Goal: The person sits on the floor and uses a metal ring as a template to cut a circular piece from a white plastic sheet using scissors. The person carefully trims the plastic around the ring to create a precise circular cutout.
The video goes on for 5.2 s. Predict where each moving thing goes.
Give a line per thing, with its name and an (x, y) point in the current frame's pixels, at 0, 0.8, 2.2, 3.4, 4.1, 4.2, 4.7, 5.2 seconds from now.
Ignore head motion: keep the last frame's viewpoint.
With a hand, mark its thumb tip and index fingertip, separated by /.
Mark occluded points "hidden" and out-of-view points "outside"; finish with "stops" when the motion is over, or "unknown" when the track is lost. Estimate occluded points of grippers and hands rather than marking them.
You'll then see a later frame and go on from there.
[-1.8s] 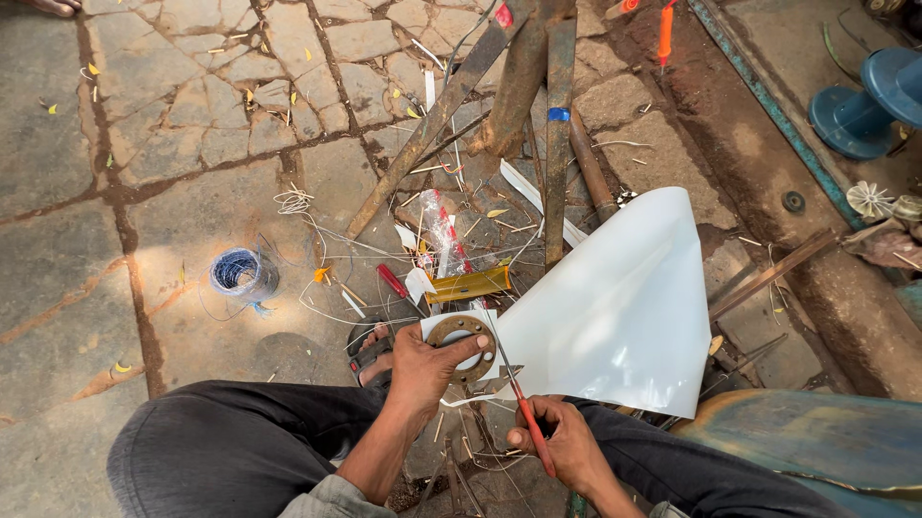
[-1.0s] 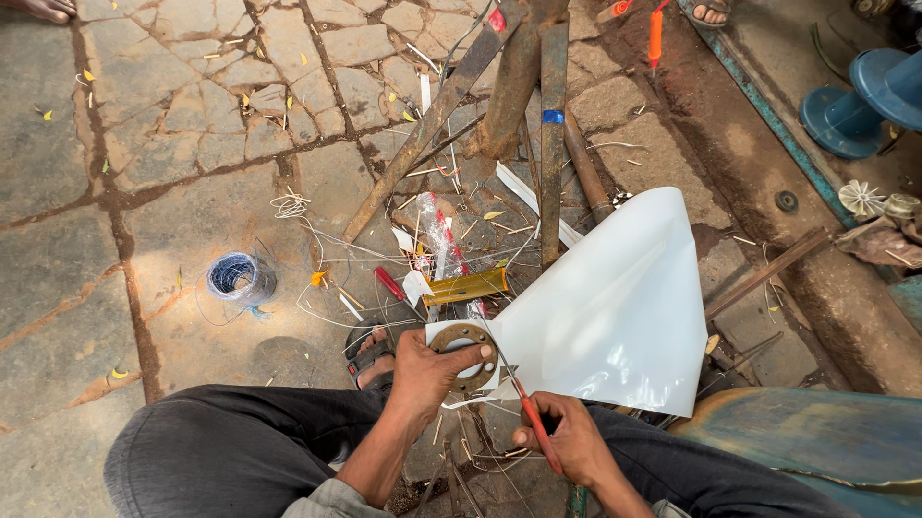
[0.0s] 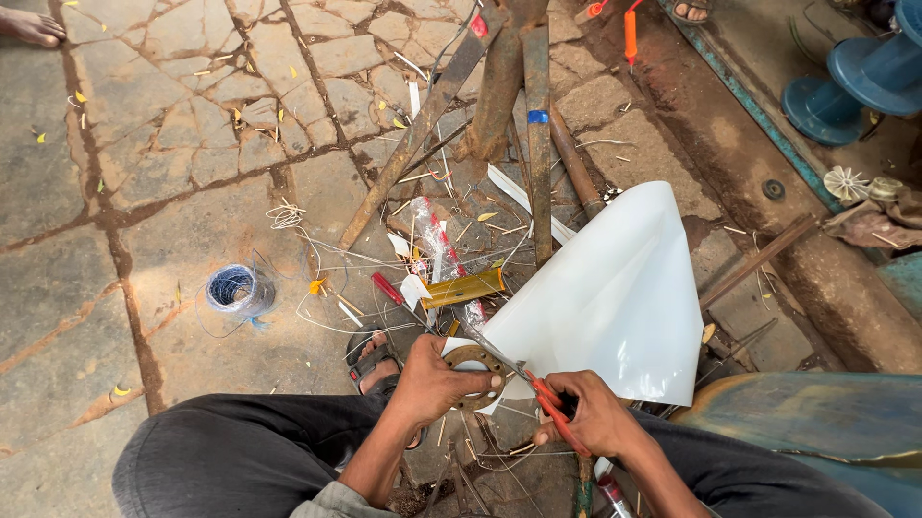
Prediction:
metal ring with white plastic backing: (473, 376) (470, 376) (484, 392) (463, 363) (472, 374) (472, 374) (467, 368) (465, 361)
large white plastic sheet: (611, 302) (657, 305) stops
left hand: (496, 383)/(495, 366) (492, 384)/(491, 368) (503, 411)/(507, 389) (489, 367)/(485, 352) (498, 387)/(497, 370) (499, 389)/(498, 371) (493, 377)/(490, 358) (489, 365)/(483, 349)
right hand: (531, 444)/(567, 417) (531, 447)/(568, 426) (545, 461)/(575, 420) (528, 434)/(575, 425) (544, 455)/(582, 424) (544, 458)/(582, 424) (540, 450)/(574, 424) (528, 440)/(563, 424)

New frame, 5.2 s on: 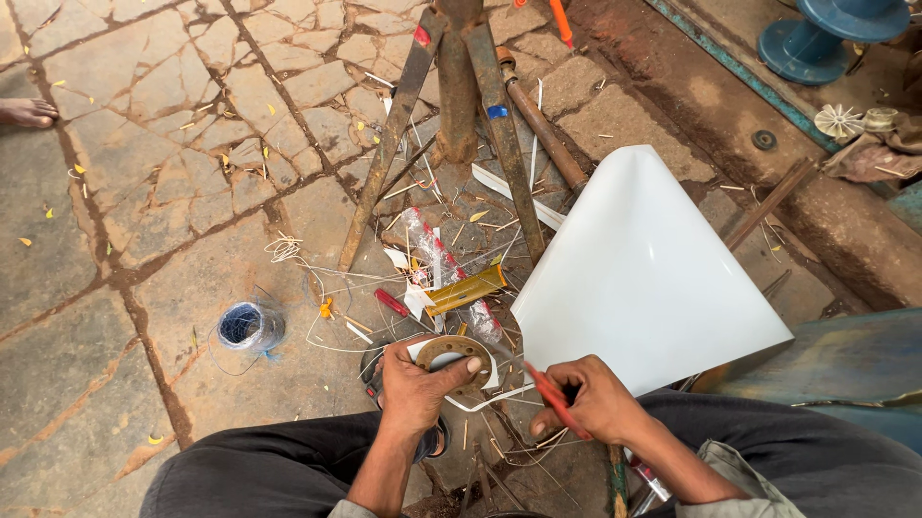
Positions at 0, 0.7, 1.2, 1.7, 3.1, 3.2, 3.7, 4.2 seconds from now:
metal ring with white plastic backing: (454, 364) (456, 363) (461, 367) (468, 370) (510, 386) (497, 376) (452, 346) (451, 350)
red-handled scissors: (536, 377) (543, 372) (539, 372) (560, 370) (544, 351) (558, 337) (534, 367) (542, 364)
left hand: (478, 364)/(470, 349) (480, 363)/(473, 348) (487, 369)/(481, 353) (493, 372)/(489, 356) (533, 408)/(527, 387) (517, 388)/(514, 364) (477, 349)/(471, 332) (476, 353)/(469, 335)
right hand: (532, 432)/(566, 410) (531, 427)/(564, 405) (536, 429)/(575, 407) (539, 412)/(563, 389) (534, 381)/(535, 371) (539, 369)/(540, 354) (526, 420)/(557, 405) (535, 420)/(565, 399)

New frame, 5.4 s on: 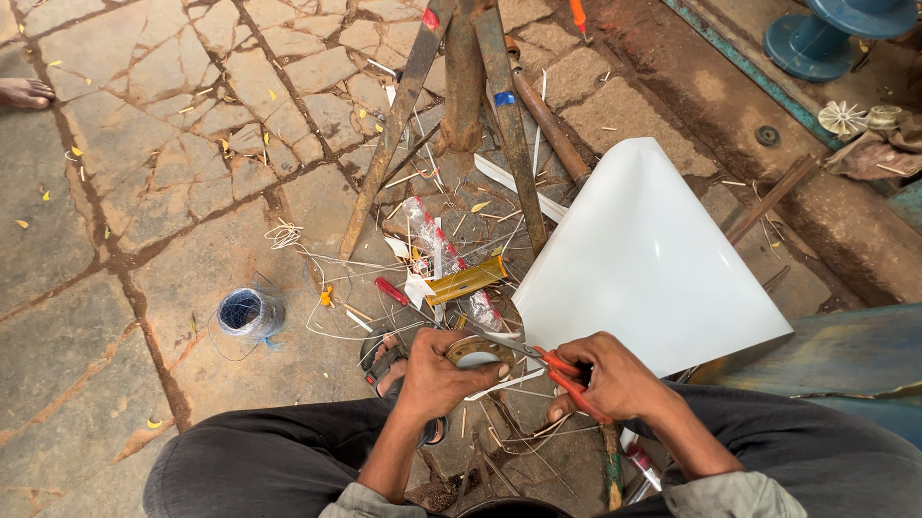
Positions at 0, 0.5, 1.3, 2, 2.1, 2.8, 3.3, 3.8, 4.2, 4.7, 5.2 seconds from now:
metal ring with white plastic backing: (478, 358) (485, 366) (492, 370) (474, 350) (475, 352) (485, 365) (492, 369) (495, 371) (486, 358) (505, 384) (499, 370)
red-handled scissors: (545, 358) (549, 354) (558, 352) (558, 348) (557, 351) (565, 355) (573, 356) (580, 353) (565, 336) (541, 338) (551, 323)
left hand: (503, 371)/(502, 354) (505, 379)/(508, 357) (509, 385)/(513, 360) (498, 351)/(493, 337) (501, 357)/(496, 343) (506, 377)/(505, 362) (507, 383)/(507, 363) (510, 382)/(508, 363) (512, 366)/(508, 351) (523, 400)/(515, 381) (513, 356)/(512, 354)
right hand: (548, 421)/(579, 391) (568, 421)/(578, 373) (585, 412)/(608, 365) (562, 404)/(578, 380) (566, 412)/(587, 383) (585, 416)/(620, 380) (588, 413)/(631, 372) (602, 403)/(631, 368) (555, 371)/(551, 351) (525, 375)/(524, 365) (531, 363)/(528, 360)

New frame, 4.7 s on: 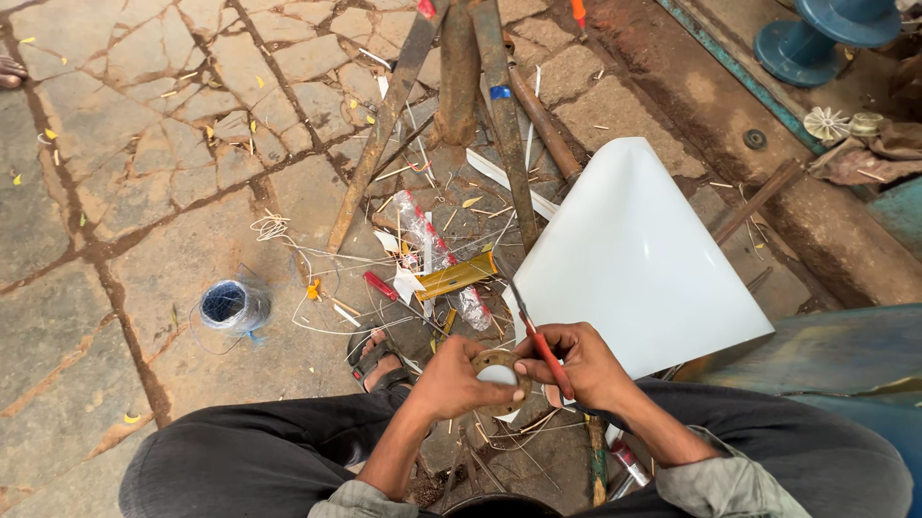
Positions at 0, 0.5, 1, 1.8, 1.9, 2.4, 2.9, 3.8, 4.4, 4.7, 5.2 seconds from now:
metal ring with white plastic backing: (496, 378) (491, 365) (472, 358) (477, 351) (482, 350) (514, 380) (447, 325) (439, 327) (450, 335) (452, 338) (460, 345)
red-handled scissors: (533, 334) (543, 319) (541, 361) (544, 329) (530, 329) (532, 335) (538, 354) (517, 373) (532, 363) (531, 359) (538, 356)
left hand: (514, 395)/(506, 376) (505, 351)/(504, 349) (493, 355)/(490, 353) (485, 341)/(488, 332) (482, 332)/(486, 326) (532, 406)/(520, 386) (471, 327)/(462, 312) (463, 327)/(453, 312) (476, 340)/(468, 325) (479, 346)/(473, 329) (490, 355)/(484, 338)
right hand: (516, 370)/(515, 360) (522, 358)/(519, 355) (545, 424)/(570, 388) (520, 375)/(523, 352) (512, 362)/(511, 346) (531, 379)/(526, 369) (527, 382)/(527, 378) (503, 414)/(536, 406) (522, 413)/(552, 392) (526, 411)/(563, 394) (539, 413)/(577, 389)

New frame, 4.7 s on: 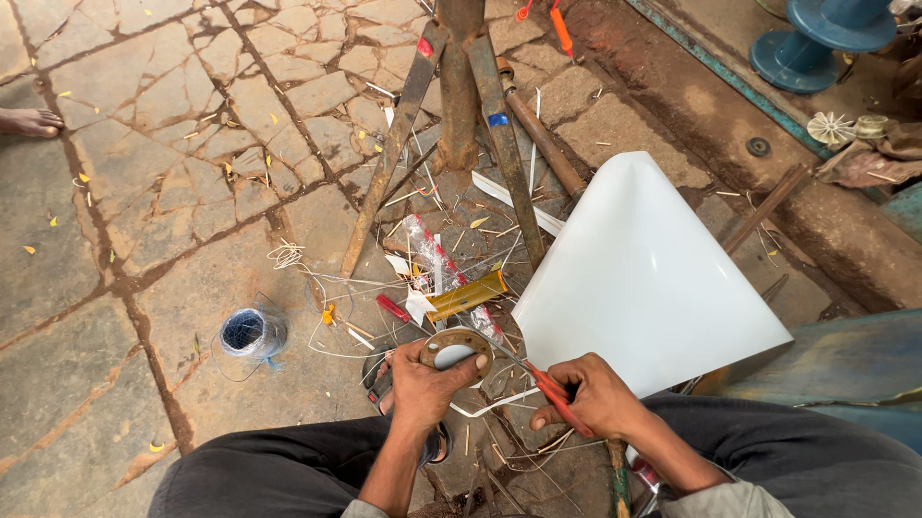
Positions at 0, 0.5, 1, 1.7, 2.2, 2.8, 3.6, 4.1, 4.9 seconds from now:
metal ring with white plastic backing: (457, 357) (464, 364) (474, 375) (487, 391) (488, 392) (486, 362) (507, 396) (443, 345) (453, 352)
red-handled scissors: (537, 376) (543, 373) (546, 373) (557, 374) (562, 375) (539, 341) (529, 339) (523, 393) (534, 379)
left hand: (483, 364)/(477, 348) (494, 372)/(488, 355) (499, 390)/(498, 371) (503, 407)/(509, 384) (503, 410)/(509, 384) (507, 360)/(501, 346) (532, 411)/(527, 387) (460, 336)/(450, 323) (478, 352)/(469, 341)
right hand: (534, 429)/(571, 411) (547, 430)/(585, 405) (560, 439)/(586, 404) (576, 426)/(606, 395) (588, 419)/(607, 390) (519, 376)/(515, 364) (527, 381)/(521, 369) (507, 427)/(528, 426) (524, 428)/(564, 412)

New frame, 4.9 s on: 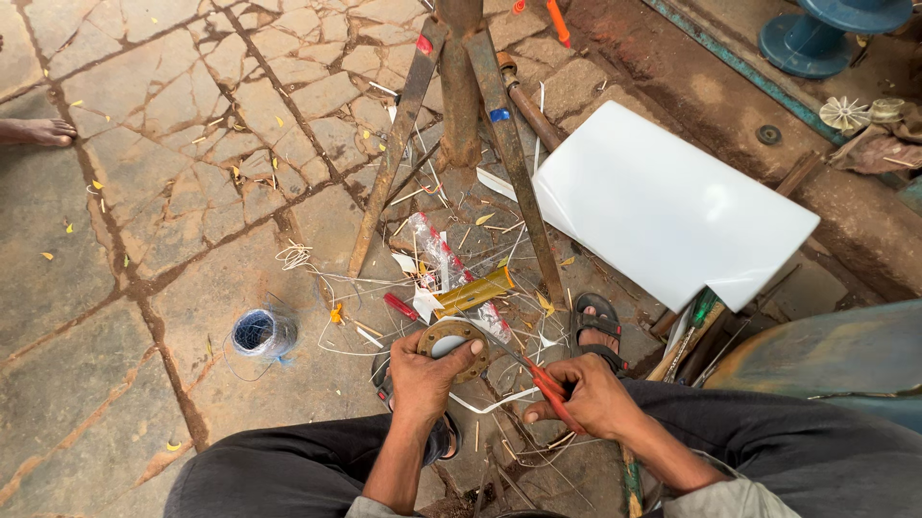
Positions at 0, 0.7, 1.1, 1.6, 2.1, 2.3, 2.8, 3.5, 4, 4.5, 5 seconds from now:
metal ring with white plastic backing: (452, 348) (461, 359) (468, 368) (472, 373) (476, 374) (476, 375) (480, 378) (478, 379) (441, 346) (450, 351) (454, 352)
red-handled scissors: (536, 374) (544, 368) (547, 362) (549, 358) (566, 343) (556, 356) (557, 355) (551, 360) (527, 391) (541, 380) (534, 384)
left hand: (478, 348)/(469, 337) (491, 368)/(486, 354) (494, 382)/(491, 364) (492, 384)/(493, 367) (496, 386)/(496, 367) (494, 387)/(496, 367) (498, 390)/(500, 371) (498, 390)/(500, 372) (453, 335)/(445, 321) (464, 339)/(455, 327) (470, 342)/(461, 331)
right hand: (527, 423)/(567, 407) (547, 428)/(587, 395) (558, 425)/(589, 385) (560, 414)/(596, 372) (579, 408)/(604, 367) (578, 421)/(597, 373) (571, 402)/(605, 367) (567, 405)/(600, 375) (514, 433)/(547, 423) (519, 423)/(558, 417) (519, 431)/(560, 416)

